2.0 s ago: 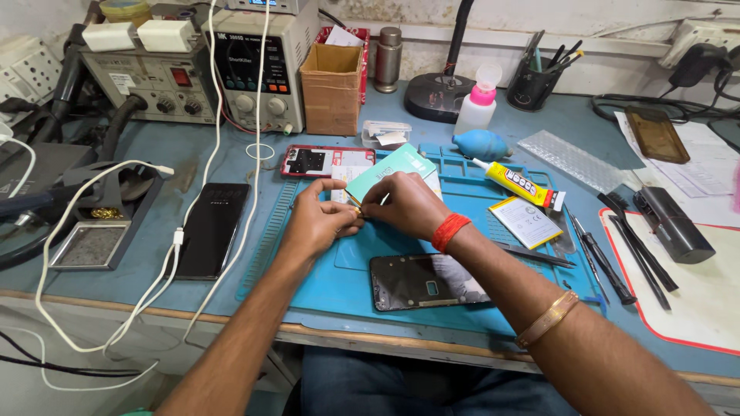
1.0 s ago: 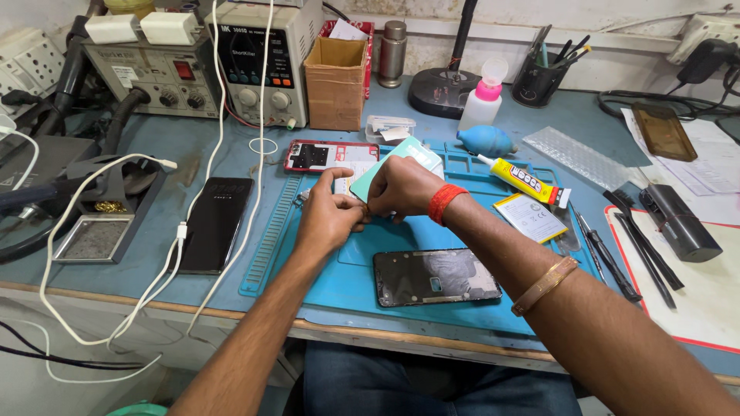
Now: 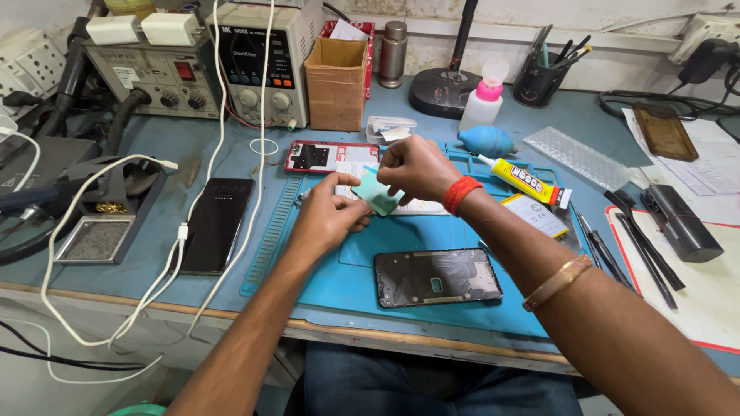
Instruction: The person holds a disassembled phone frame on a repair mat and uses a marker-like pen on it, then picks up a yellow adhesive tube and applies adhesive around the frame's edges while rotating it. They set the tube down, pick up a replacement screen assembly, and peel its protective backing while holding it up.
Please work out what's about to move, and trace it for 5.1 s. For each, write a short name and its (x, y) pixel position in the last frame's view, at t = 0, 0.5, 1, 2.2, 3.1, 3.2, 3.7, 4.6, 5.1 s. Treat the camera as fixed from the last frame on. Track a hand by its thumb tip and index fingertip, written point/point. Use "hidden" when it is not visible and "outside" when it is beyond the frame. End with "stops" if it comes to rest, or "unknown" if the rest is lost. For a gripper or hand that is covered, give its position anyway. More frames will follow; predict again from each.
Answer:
green-backed replacement phone screen with orange flex cable: (383, 185) (384, 186) (388, 176) (409, 177) stops
small piece of blue tape: hidden (311, 195) (193, 323) stops
left hand: (370, 197)/(363, 182) (305, 193)/(311, 194) (185, 318)/(180, 318) (396, 204)/(407, 182) (402, 214)/(409, 190) (402, 214)/(409, 190) (400, 214)/(408, 191) (395, 214)/(404, 194) (397, 215)/(405, 199)
right hand: (372, 176)/(379, 180) (352, 181)/(349, 183) (385, 215)/(371, 165) (407, 205)/(409, 198) (416, 201)/(417, 196) stops

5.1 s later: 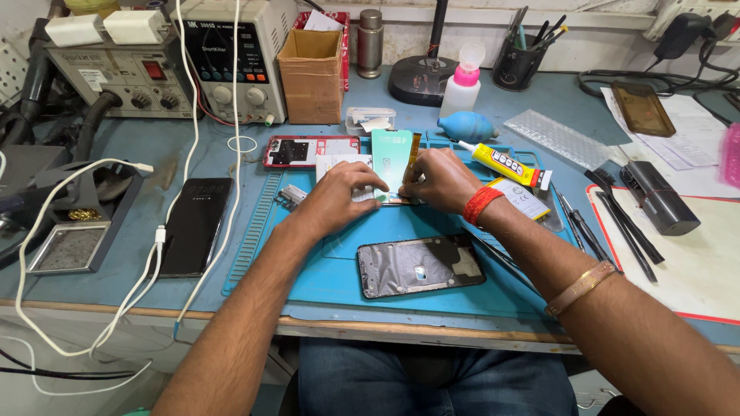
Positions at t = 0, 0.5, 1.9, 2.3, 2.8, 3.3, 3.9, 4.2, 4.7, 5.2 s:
green-backed replacement phone screen with orange flex cable: (393, 168) (392, 166) (395, 167) (394, 167) (393, 168) (406, 154) (451, 187) (450, 185) (471, 196) (468, 195)
left hand: (383, 207)/(390, 190) (379, 211)/(397, 196) (376, 212)/(394, 201) (376, 208)/(390, 199) (389, 190)/(372, 146) (396, 177)/(382, 137) (442, 185)/(478, 178) (443, 185)/(479, 177) (461, 198)/(500, 198) (460, 198)/(494, 195)
right hand: (404, 191)/(404, 186) (403, 191)/(403, 186) (390, 174)/(416, 144) (392, 166)/(411, 145) (399, 178)/(408, 172) (435, 192)/(422, 171) (505, 222)/(493, 202) (484, 255)/(477, 229) (481, 272)/(477, 257) (478, 279)/(480, 268)

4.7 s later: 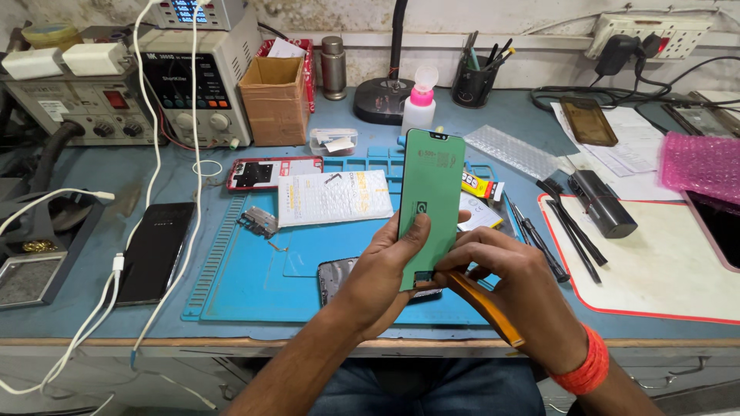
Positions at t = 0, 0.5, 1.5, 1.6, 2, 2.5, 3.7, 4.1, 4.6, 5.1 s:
green-backed replacement phone screen with orange flex cable: (430, 209) (427, 209) (435, 220) (434, 221) (433, 220) (433, 221) (432, 219) (433, 218) (432, 213) (456, 234)
left hand: (420, 212)/(458, 210) (419, 212)/(453, 207) (423, 226)/(439, 203) (422, 227)/(439, 203) (422, 228)/(439, 207) (422, 228)/(439, 208) (420, 234)/(434, 205) (422, 273)/(433, 199) (423, 271)/(436, 202) (439, 290)/(461, 216)
right hand: (444, 282)/(440, 268) (442, 289)/(442, 279) (445, 277)/(445, 262) (445, 277)/(446, 264) (445, 276)/(448, 265) (444, 276)/(444, 262) (442, 275)/(447, 267) (441, 276)/(445, 263) (444, 266)/(471, 197) (473, 236)/(467, 218)

